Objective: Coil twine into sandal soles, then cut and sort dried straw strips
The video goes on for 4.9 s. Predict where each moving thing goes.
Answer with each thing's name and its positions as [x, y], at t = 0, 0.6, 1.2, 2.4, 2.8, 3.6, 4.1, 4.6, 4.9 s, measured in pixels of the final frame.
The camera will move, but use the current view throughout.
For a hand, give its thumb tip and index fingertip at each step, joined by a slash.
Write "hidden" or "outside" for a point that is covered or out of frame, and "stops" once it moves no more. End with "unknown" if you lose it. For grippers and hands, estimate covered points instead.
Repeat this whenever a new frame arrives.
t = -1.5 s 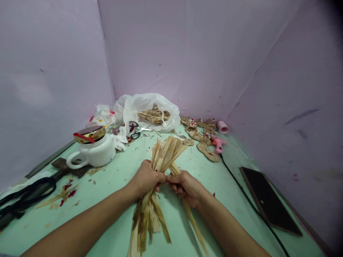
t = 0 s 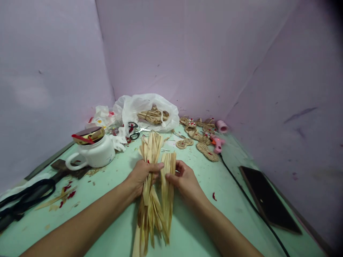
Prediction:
large bundle of dried straw strips: [148, 184] [148, 183] [150, 184] [154, 184] [154, 184] [150, 182] [153, 183] [156, 185] [158, 186]
small bunch of dried straw strips: hidden hidden hidden hidden hidden [181, 173] [214, 186] [181, 183] [183, 182]
left hand: [166, 165]/[160, 168] [164, 167]/[159, 166] [166, 169]/[163, 165] [170, 171]/[169, 163] [169, 171]/[167, 162] [165, 166]/[160, 165] [166, 168]/[164, 161] [170, 170]/[167, 166] [170, 173]/[170, 166]
right hand: [165, 176]/[167, 164] [171, 162]/[170, 166] [170, 165]/[172, 167] [172, 170]/[171, 172] [168, 171]/[169, 174] [196, 158]/[197, 159] [213, 156]/[212, 156] [167, 172]/[174, 177] [170, 175]/[177, 177]

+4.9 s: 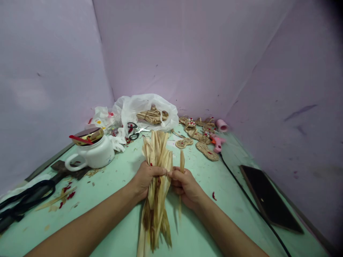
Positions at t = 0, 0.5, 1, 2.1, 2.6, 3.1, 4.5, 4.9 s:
large bundle of dried straw strips: [156, 186] [152, 185] [155, 186] [159, 188] [152, 186] [156, 188] [149, 183] [151, 186]
small bunch of dried straw strips: [181, 181] [209, 167] [263, 173] [181, 179] [191, 176] [199, 178] [191, 171] [184, 180]
left hand: [169, 172]/[168, 165] [167, 170]/[162, 168] [168, 172]/[164, 167] [172, 178]/[171, 175] [167, 171]/[163, 167] [172, 176]/[168, 173] [161, 163]/[158, 165] [167, 171]/[162, 172]
right hand: [169, 174]/[176, 176] [214, 157]/[215, 156] [219, 148]/[214, 152] [167, 176]/[166, 175] [190, 159]/[190, 165] [195, 161]/[192, 163] [183, 159]/[190, 167] [169, 168]/[176, 170]

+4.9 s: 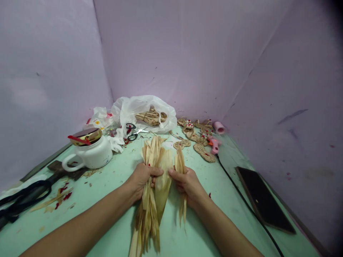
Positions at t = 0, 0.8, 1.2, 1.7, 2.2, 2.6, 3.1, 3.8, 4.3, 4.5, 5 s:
large bundle of dried straw strips: [149, 187] [152, 189] [152, 188] [147, 185] [140, 180] [150, 187] [150, 189] [151, 191] [147, 187] [148, 188] [152, 191]
small bunch of dried straw strips: [182, 181] [180, 178] [182, 174] [210, 168] [220, 166] [189, 180] [181, 185] [178, 183] [225, 162] [237, 160] [178, 189]
left hand: [165, 172]/[160, 173] [167, 175]/[162, 174] [166, 174]/[162, 175] [161, 167]/[156, 166] [154, 161]/[149, 160] [169, 179]/[168, 171] [169, 177]/[166, 174] [165, 180]/[163, 178] [164, 175]/[159, 175] [164, 177]/[160, 176] [171, 176]/[169, 176]
right hand: [167, 169]/[173, 172] [172, 175]/[173, 175] [179, 170]/[179, 172] [203, 157]/[205, 156] [216, 154]/[218, 154] [178, 169]/[179, 166] [167, 177]/[174, 181] [172, 178]/[171, 178] [225, 154]/[229, 154] [235, 155]/[238, 154] [174, 183]/[168, 171]

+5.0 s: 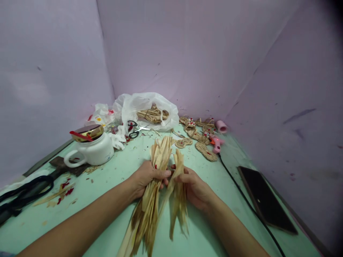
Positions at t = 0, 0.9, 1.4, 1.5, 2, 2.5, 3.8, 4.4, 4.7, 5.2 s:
small bunch of dried straw strips: [180, 187] [185, 184] [184, 184] [185, 183] [183, 184] [189, 184] [184, 188] [185, 186] [184, 190] [187, 191]
left hand: [172, 174]/[170, 174] [172, 178]/[174, 176] [170, 174]/[170, 167] [168, 171]/[169, 165] [165, 169]/[167, 170] [168, 170]/[172, 165] [172, 175]/[174, 164] [173, 173]/[169, 169] [171, 172]/[173, 168] [170, 178]/[169, 166]
right hand: [175, 181]/[169, 169] [174, 166]/[179, 172] [171, 169]/[178, 174] [173, 168]/[180, 173] [171, 171]/[177, 176] [186, 175]/[181, 173] [172, 176]/[170, 172] [173, 169]/[176, 171] [170, 173]/[165, 171] [173, 169]/[176, 171]

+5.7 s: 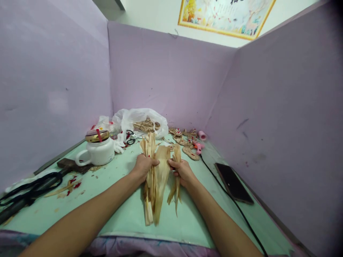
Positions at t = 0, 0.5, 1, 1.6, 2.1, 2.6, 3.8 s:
left hand: [162, 162]/[159, 157] [163, 163]/[161, 157] [165, 164]/[164, 158] [165, 168]/[166, 161] [164, 164]/[162, 160] [166, 168]/[164, 165] [167, 169]/[167, 163]
right hand: [167, 161]/[171, 162] [167, 164]/[170, 165] [167, 166]/[171, 167] [164, 167]/[168, 169] [165, 166]/[165, 167] [168, 164]/[167, 163] [166, 164]/[167, 162]

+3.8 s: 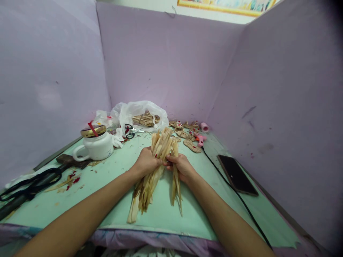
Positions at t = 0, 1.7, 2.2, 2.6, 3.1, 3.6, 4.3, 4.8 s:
large bundle of dried straw strips: [153, 171] [161, 168] [152, 172] [154, 172] [152, 171] [147, 169] [150, 172] [152, 173]
small bunch of dried straw strips: [175, 171] [183, 173] [175, 173] [173, 171] [176, 168] [213, 157] [174, 169] [172, 169]
left hand: [165, 163]/[166, 157] [163, 162]/[167, 156] [162, 162]/[165, 156] [162, 163]/[164, 157] [165, 160]/[163, 155] [160, 158]/[155, 157] [162, 163]/[162, 159] [162, 162]/[163, 160]
right hand: [166, 157]/[166, 155] [162, 159]/[164, 160] [164, 161]/[166, 163] [165, 162]/[166, 163] [166, 157]/[168, 158] [208, 141]/[213, 138] [161, 159]/[167, 160] [161, 159]/[164, 164]

